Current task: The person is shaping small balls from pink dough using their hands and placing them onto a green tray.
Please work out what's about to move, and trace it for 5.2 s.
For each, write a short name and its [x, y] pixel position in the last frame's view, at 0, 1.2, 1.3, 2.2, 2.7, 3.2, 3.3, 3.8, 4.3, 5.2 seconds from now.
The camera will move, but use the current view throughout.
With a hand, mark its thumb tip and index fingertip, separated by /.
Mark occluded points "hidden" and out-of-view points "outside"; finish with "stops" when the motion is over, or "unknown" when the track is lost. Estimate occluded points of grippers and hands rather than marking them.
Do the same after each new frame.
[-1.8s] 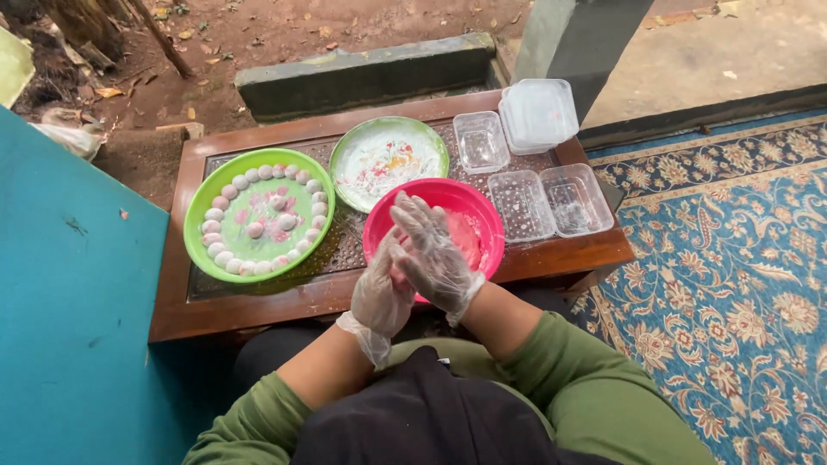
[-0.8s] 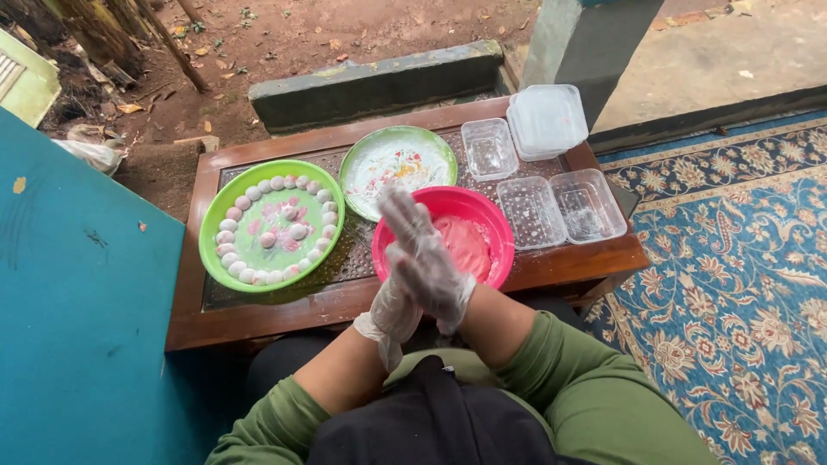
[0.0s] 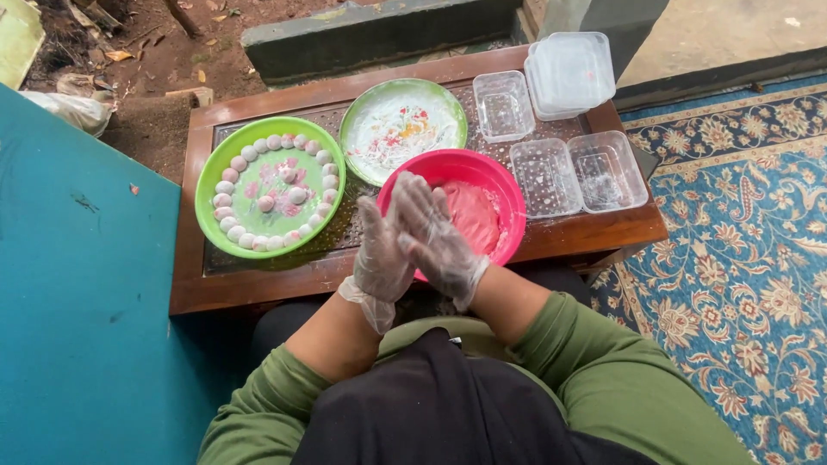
small pink dough ball: hidden [428, 238] [427, 237] [416, 231] [412, 228] [454, 117] [453, 118] [421, 134] [401, 133] [367, 130]
left hand: [359, 201]/[408, 165] [437, 217]/[428, 181] [439, 214]/[430, 178] [410, 232]/[417, 175] [351, 227]/[357, 193] [385, 247]/[373, 221] stops
right hand: [393, 246]/[390, 190] [406, 212]/[397, 161] [409, 207]/[397, 154] [411, 199]/[408, 159] [394, 202]/[386, 207] [435, 107]/[444, 111] [432, 102]/[443, 108] [430, 140]/[429, 136] [406, 169]/[416, 163] [382, 123]/[383, 117]

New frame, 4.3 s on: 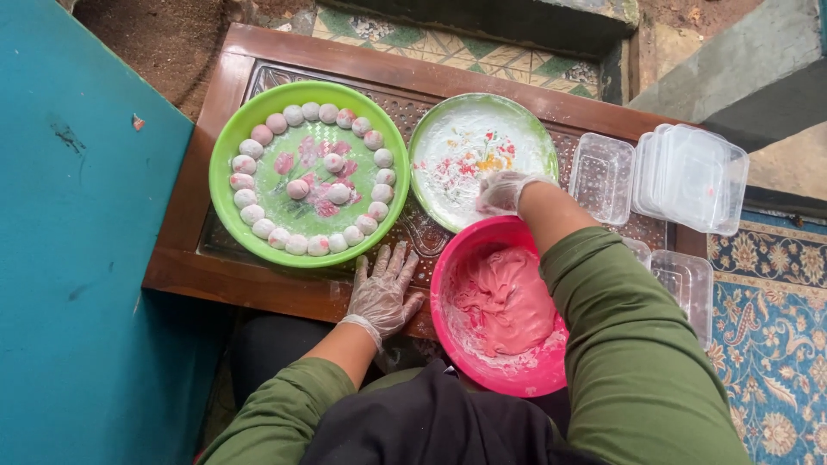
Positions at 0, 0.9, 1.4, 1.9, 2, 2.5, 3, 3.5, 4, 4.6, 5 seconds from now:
small pink dough ball: [476, 159] [436, 137] [443, 138] [450, 139] [450, 139] [455, 161] [445, 157] hidden hidden hidden [355, 173]
right hand: [470, 208]/[479, 200] [459, 140]/[461, 130] [459, 128]/[465, 118] [484, 156]/[485, 151] [479, 148]/[480, 136] [485, 193]/[485, 187] [460, 165]/[455, 155] [524, 167]/[523, 163] [512, 207]/[527, 196] [402, 177]/[411, 174] [372, 163]/[375, 157]

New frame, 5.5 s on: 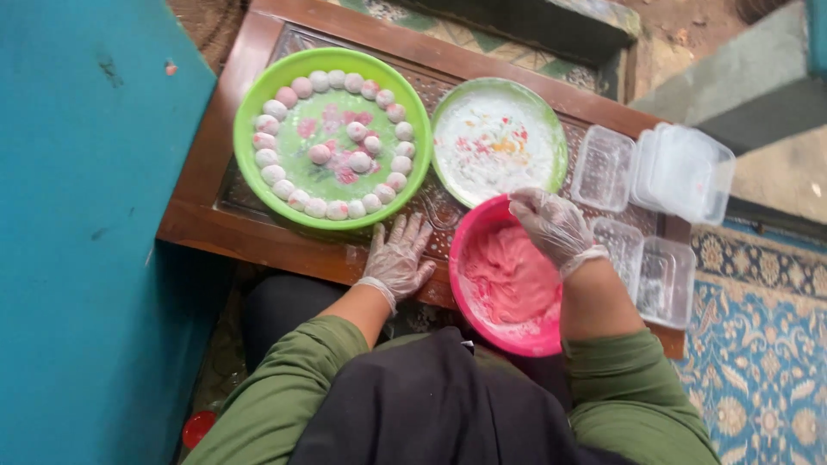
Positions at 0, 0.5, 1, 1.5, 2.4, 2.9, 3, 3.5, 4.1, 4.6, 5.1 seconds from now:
piece of pink dough: hidden hidden hidden hidden [587, 266] [597, 292] [590, 294] [707, 350] [694, 344] [624, 327] [544, 316]
left hand: [432, 267]/[428, 226] [455, 308]/[485, 281] [473, 327]/[459, 313] [462, 326]/[449, 307] [463, 320]/[452, 308] [544, 298]/[556, 275] [565, 306]/[571, 289] [522, 297]/[517, 290] [520, 283]/[520, 282] [583, 299]/[579, 298] [549, 312]/[555, 300]
right hand: [511, 205]/[512, 194] [530, 266]/[525, 249] [503, 250]/[505, 241] [527, 261]/[519, 256] [585, 269]/[577, 252] [602, 303]/[623, 281] [594, 308]/[614, 287] [716, 372]/[735, 343] [695, 355]/[715, 345] [614, 336]/[641, 311] [548, 337]/[566, 311]

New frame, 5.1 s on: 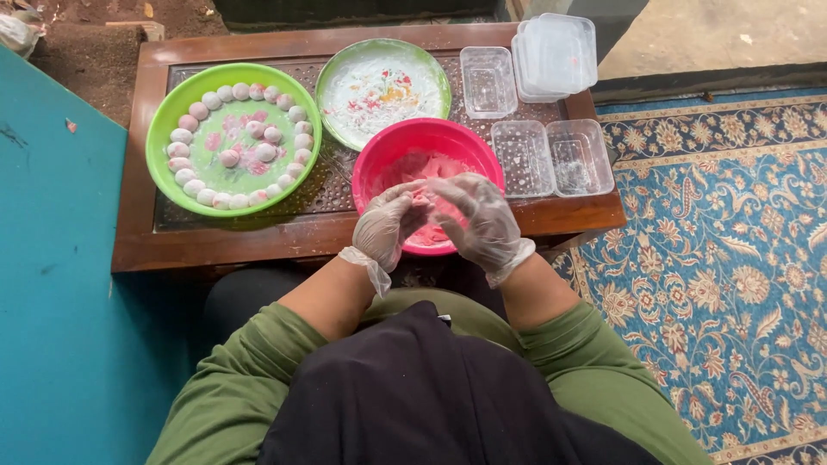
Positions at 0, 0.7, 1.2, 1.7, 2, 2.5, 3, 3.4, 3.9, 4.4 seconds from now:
piece of pink dough: [420, 198] [385, 224] [389, 231] [394, 226] [401, 219] [407, 222] [401, 222] [360, 201] [382, 213] [392, 215]
left hand: [421, 192]/[427, 181] [369, 214]/[375, 213] [376, 224]/[379, 225] [382, 215]/[387, 213] [391, 202]/[408, 206] [410, 209]/[408, 215] [406, 216]/[403, 218] [362, 195]/[358, 190] [369, 210]/[373, 205] [388, 215]/[391, 204]
right hand: [434, 215]/[431, 183] [459, 185]/[461, 184] [436, 224]/[432, 218] [422, 203]/[421, 196] [411, 222]/[412, 215] [406, 243]/[413, 216] [402, 234]/[395, 209] [435, 198]/[434, 198] [441, 172]/[441, 157] [412, 216]/[407, 181]

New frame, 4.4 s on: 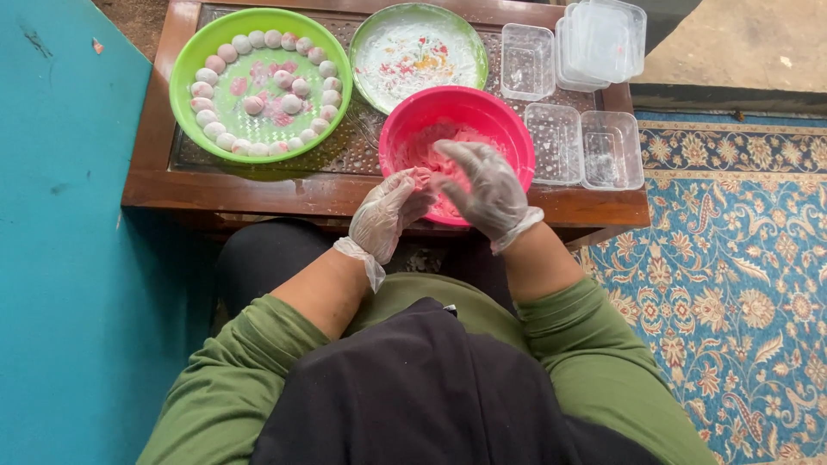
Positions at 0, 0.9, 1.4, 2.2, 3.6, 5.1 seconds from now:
piece of pink dough: [419, 178] [417, 195] [431, 186] [441, 190] [415, 211] [419, 209]
left hand: [415, 176]/[418, 167] [422, 193]/[420, 197] [409, 181]/[416, 190] [413, 199]/[414, 206] [422, 211]/[422, 210] [419, 207]/[419, 211]
right hand: [438, 182]/[438, 144] [418, 206]/[417, 179] [455, 174]/[453, 162] [457, 188]/[456, 178] [422, 221]/[424, 213] [422, 219]/[431, 220]

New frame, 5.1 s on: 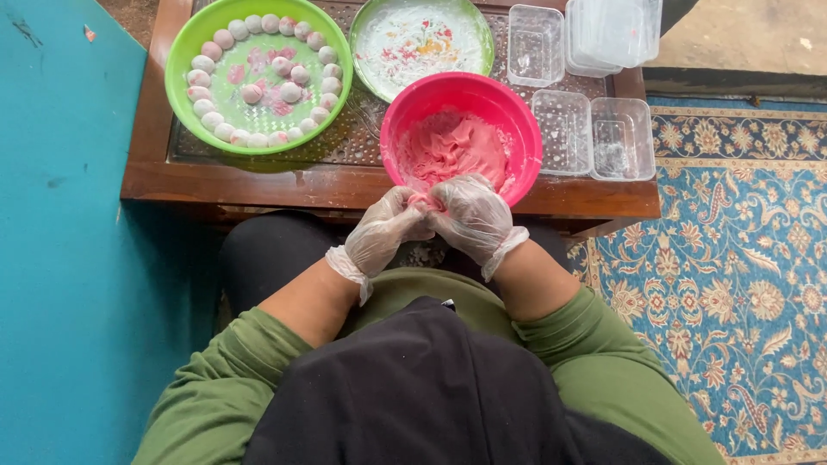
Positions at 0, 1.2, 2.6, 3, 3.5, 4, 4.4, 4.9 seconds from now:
piece of pink dough: [424, 201] [439, 198] [419, 202] [439, 194] [417, 208] [417, 202] [410, 200] hidden
left hand: [424, 200]/[424, 204] [427, 207]/[426, 214] [420, 198]/[424, 198] [420, 204]/[419, 209] [425, 204]/[427, 200] [415, 194]/[428, 191] [398, 173]/[413, 159] [397, 169]/[407, 146]
right hand: [427, 212]/[436, 213] [448, 187]/[455, 199] [422, 216]/[433, 204] [456, 186]/[452, 193] [412, 227]/[406, 175] [421, 218]/[410, 194] [420, 205]/[412, 189] [388, 164]/[382, 116]

